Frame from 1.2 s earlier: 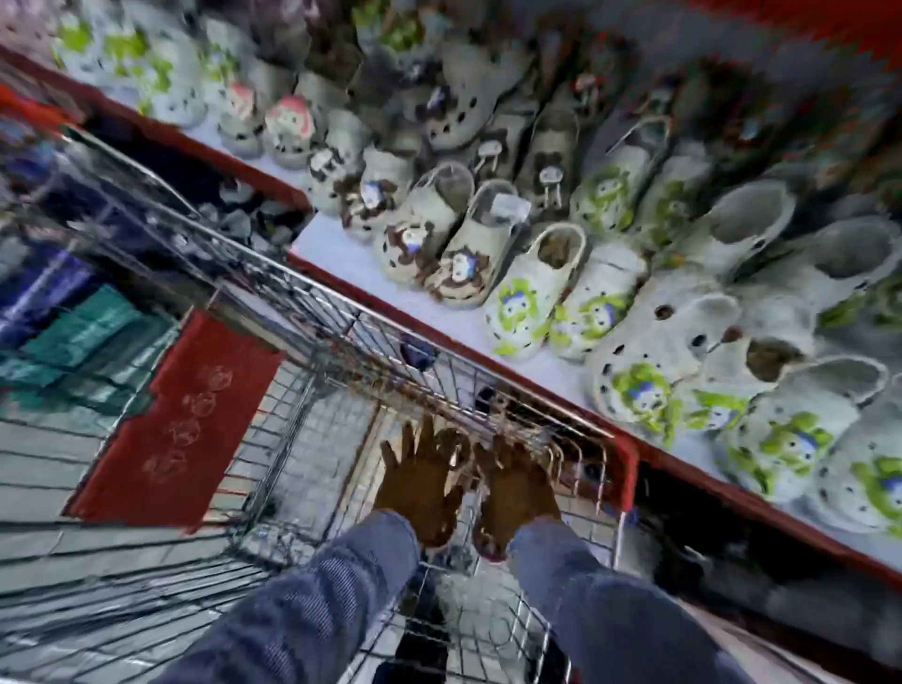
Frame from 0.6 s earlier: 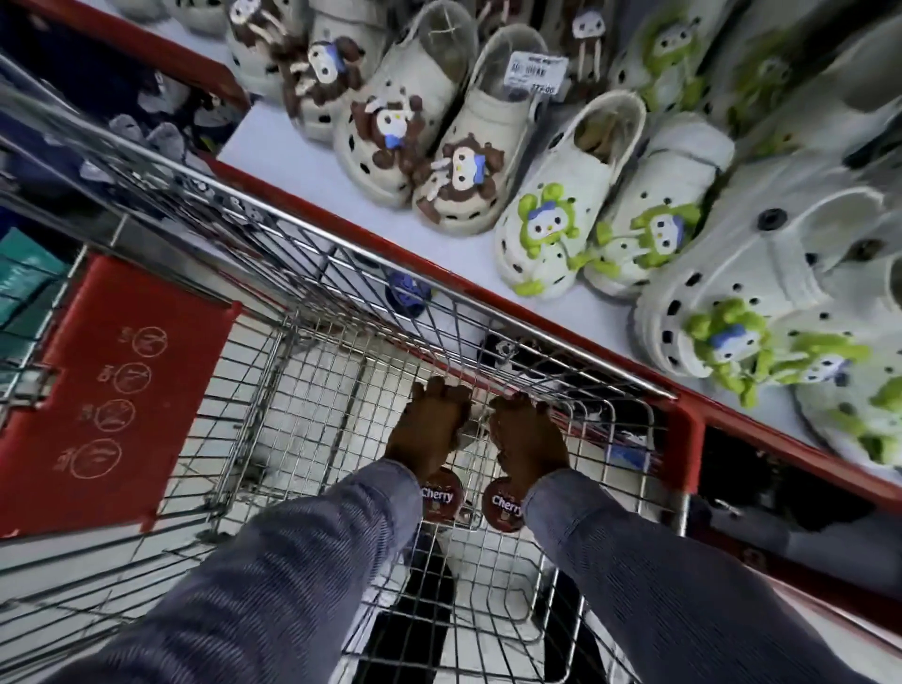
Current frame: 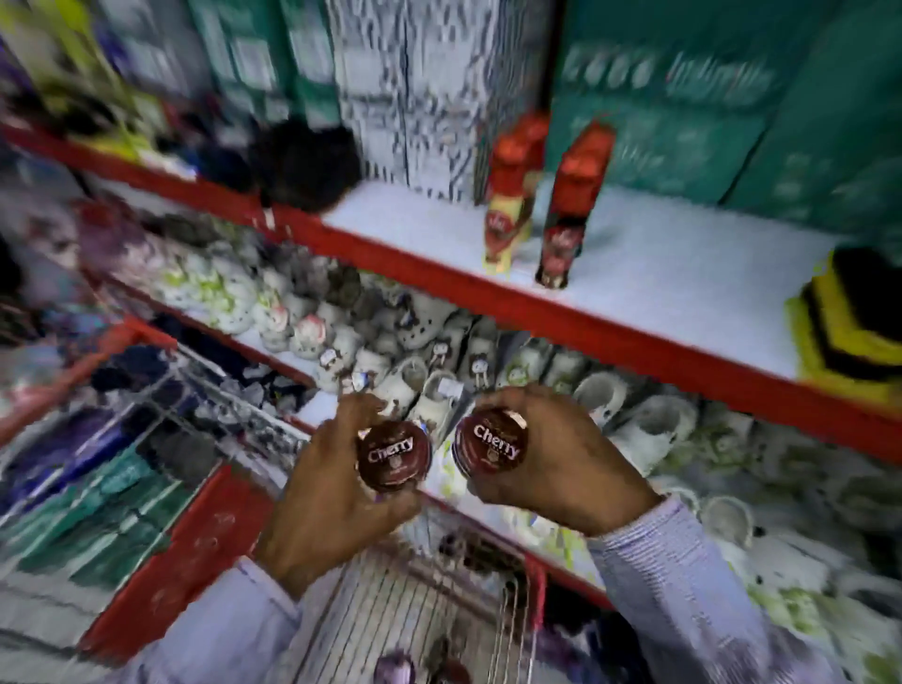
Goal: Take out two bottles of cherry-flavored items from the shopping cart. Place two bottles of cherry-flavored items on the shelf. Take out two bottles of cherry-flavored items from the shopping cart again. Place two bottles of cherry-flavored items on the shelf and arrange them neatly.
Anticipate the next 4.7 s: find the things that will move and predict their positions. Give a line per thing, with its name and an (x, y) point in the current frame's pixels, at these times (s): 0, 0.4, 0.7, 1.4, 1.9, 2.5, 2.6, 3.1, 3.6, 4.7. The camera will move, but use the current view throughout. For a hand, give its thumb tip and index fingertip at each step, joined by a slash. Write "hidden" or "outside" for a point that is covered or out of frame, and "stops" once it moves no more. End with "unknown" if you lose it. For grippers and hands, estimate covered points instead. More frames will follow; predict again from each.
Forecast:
round dark red Cherry polish tin: (393, 456) (625, 288) (704, 248) (695, 252) (668, 273) stops
round dark red Cherry polish tin: (490, 443) (751, 286) (759, 250) (737, 266) (754, 294) stops
round dark red Cherry polish tin: (395, 672) (395, 672) (395, 672) (395, 672) (395, 672) (396, 633) (396, 626) (397, 587) (475, 409) (661, 260)
round dark red Cherry polish tin: outside outside outside outside outside (447, 647) (446, 640) (444, 604) (558, 416) (729, 274)
left hand: (419, 502)/(392, 413) (609, 360)/(590, 233) (681, 297)/(678, 215) (647, 265)/(675, 228) (469, 565)/(472, 481) (404, 671)/(412, 624) (398, 682)/(408, 655) (401, 621)/(406, 602) (491, 459)/(484, 377) (680, 262)/(645, 250)
right hand: (471, 493)/(474, 414) (695, 345)/(704, 239) (719, 288)/(758, 236) (730, 272)/(770, 211) (526, 574)/(534, 487) outside/(437, 638) (446, 680)/(442, 654) (436, 630)/(445, 588) (538, 472)/(543, 403) (723, 274)/(736, 268)

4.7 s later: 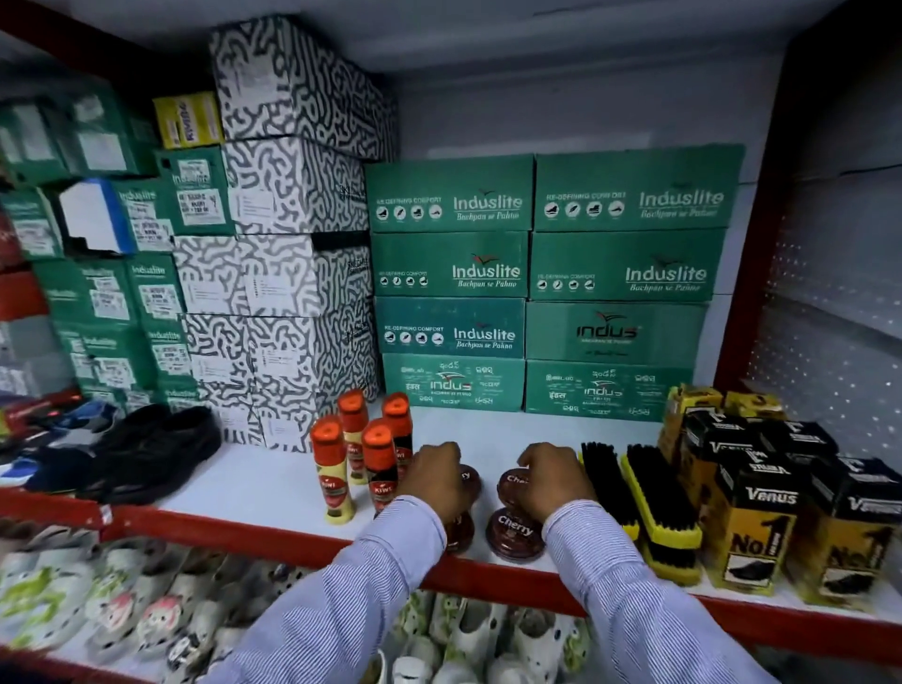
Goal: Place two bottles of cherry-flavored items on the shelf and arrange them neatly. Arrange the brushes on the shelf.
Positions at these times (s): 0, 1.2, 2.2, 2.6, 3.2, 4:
round dark red Cherry polish tin: (459, 532) (448, 534) (456, 515) stops
yellow and black shoe brush stack: (661, 509) (661, 509) (661, 509) (661, 509) (654, 493) (685, 536)
left hand: (479, 483)/(456, 474) (472, 525)/(455, 489) (481, 534)/(439, 464) (478, 535)/(451, 475) (598, 530)/(616, 476) (679, 522)/(699, 442)
right hand: (509, 488)/(520, 477) (489, 525)/(509, 490) (490, 532)/(514, 492) (493, 539)/(512, 489) (669, 537)/(647, 469) (776, 510)/(767, 445)

